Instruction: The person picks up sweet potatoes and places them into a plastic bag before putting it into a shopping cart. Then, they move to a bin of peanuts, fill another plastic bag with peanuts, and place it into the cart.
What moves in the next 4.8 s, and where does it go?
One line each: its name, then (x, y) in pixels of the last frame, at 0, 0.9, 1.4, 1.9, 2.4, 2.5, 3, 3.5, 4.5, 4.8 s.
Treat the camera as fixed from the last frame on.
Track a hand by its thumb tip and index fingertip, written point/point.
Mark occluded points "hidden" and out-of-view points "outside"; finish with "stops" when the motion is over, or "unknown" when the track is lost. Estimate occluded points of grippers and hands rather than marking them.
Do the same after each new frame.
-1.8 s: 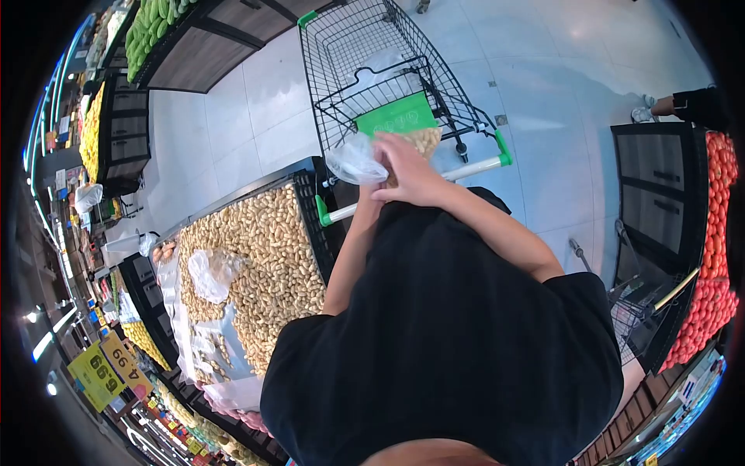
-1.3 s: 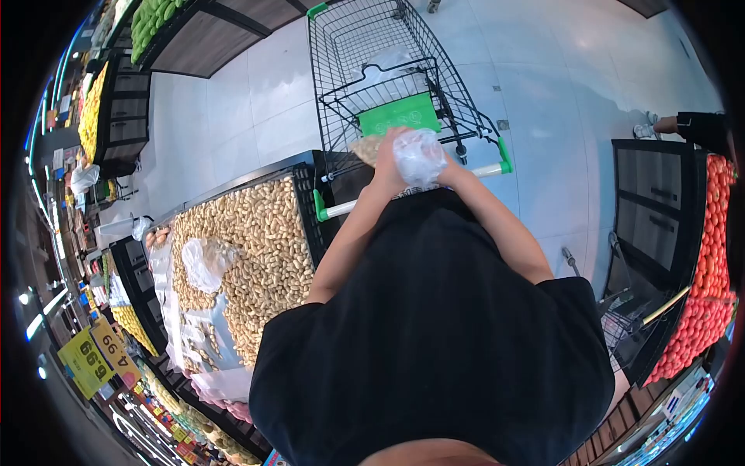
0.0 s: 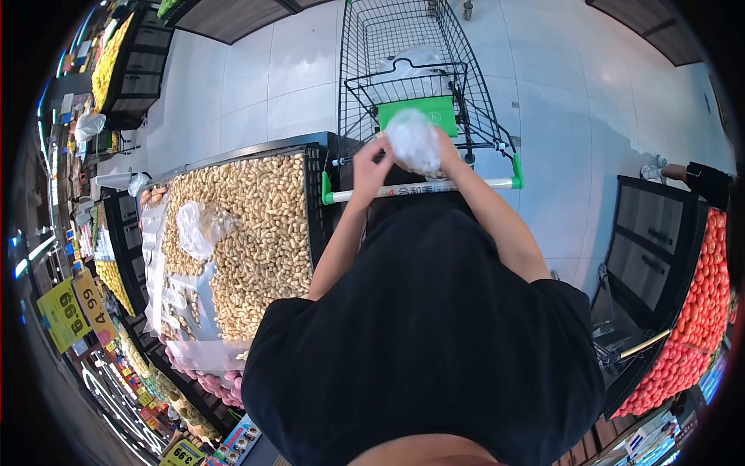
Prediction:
clear plastic bag of peanuts: (413, 144) (456, 163) (452, 115) (449, 138) (461, 100) (467, 110) (429, 42) (432, 75) (414, 50) (414, 50)
wire shopping cart with green trim: (410, 87) (410, 87) (410, 87) (410, 87) (410, 87) (410, 87) (409, 86) (403, 76) (403, 60) (390, 50)
left hand: (394, 152)/(391, 140) (420, 122)/(445, 123) (433, 139)/(463, 152) (383, 98)/(416, 109) (399, 78)/(387, 65) (393, 74)/(378, 59) (403, 151)/(396, 143) (403, 155)/(391, 148) (373, 163)/(360, 146) (373, 156)/(358, 142)
right hand: (409, 147)/(408, 129) (461, 104)/(451, 120) (501, 61)/(485, 84) (491, 70)/(487, 91) (520, 36)/(512, 52) (516, 25)/(512, 44) (460, 7)/(457, 22) (446, 54)/(461, 59) (478, 155)/(477, 151) (477, 138)/(477, 137)

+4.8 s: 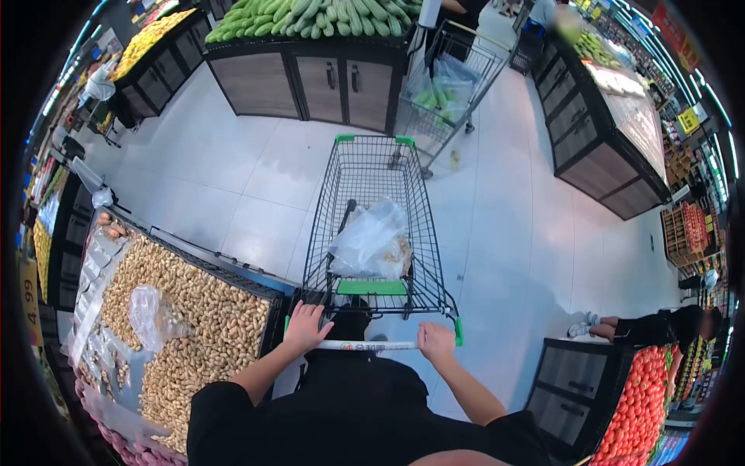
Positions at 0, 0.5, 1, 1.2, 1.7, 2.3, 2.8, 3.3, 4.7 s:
wire shopping cart with green trim: (375, 231) (345, 200) (310, 183) (296, 184) (270, 187) (239, 185) (216, 177) (193, 177) (160, 156)
left hand: (331, 325)/(321, 307) (338, 298)/(324, 285) (330, 271)/(321, 268) (325, 265)/(320, 268) (309, 249)/(304, 257) (283, 230)/(277, 241) (252, 217)/(244, 229) (222, 213)/(216, 227) (176, 182)/(176, 191)
right hand: (423, 329)/(423, 327) (424, 273)/(422, 263) (405, 221)/(403, 212) (388, 207)/(390, 194) (360, 190)/(358, 186) (317, 170)/(317, 169) (282, 160)/(284, 161) (250, 157)/(251, 158) (195, 133)/(195, 134)

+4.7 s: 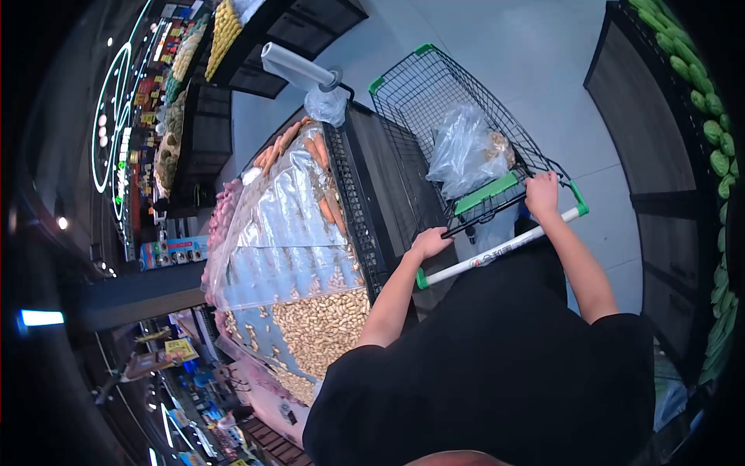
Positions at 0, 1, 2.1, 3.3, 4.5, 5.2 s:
wire shopping cart with green trim: (456, 142) (423, 75) (378, 46) (336, 46) (276, 94) (260, 114)
left hand: (453, 238)/(446, 236) (423, 154)/(418, 156) (388, 80)/(386, 87) (352, 70)/(352, 78) (301, 87)/(303, 99) (283, 107)/(285, 117)
right hand: (531, 191)/(530, 189) (490, 101)/(487, 98) (432, 36)/(428, 36) (372, 26)/(372, 28) (308, 59)/(304, 65) (285, 82)/(283, 86)

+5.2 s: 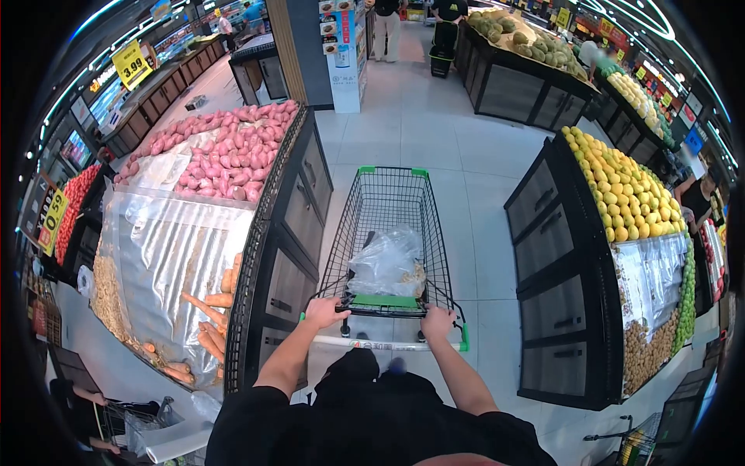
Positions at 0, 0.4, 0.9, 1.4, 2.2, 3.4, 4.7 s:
wire shopping cart with green trim: (389, 250) (369, 218) (355, 190) (346, 179) (357, 152) (364, 149) (353, 146)
left hand: (350, 314)/(337, 306) (349, 279)/(335, 276) (349, 237)/(337, 239) (340, 214)/(335, 222) (336, 208)/(329, 211) (334, 198)/(330, 195) (336, 195)/(328, 197)
right hand: (428, 318)/(427, 309) (425, 285)/(422, 276) (421, 242)/(420, 237) (415, 227)/(421, 225) (411, 213)/(414, 210) (410, 207)/(412, 203) (408, 205)/(410, 203)

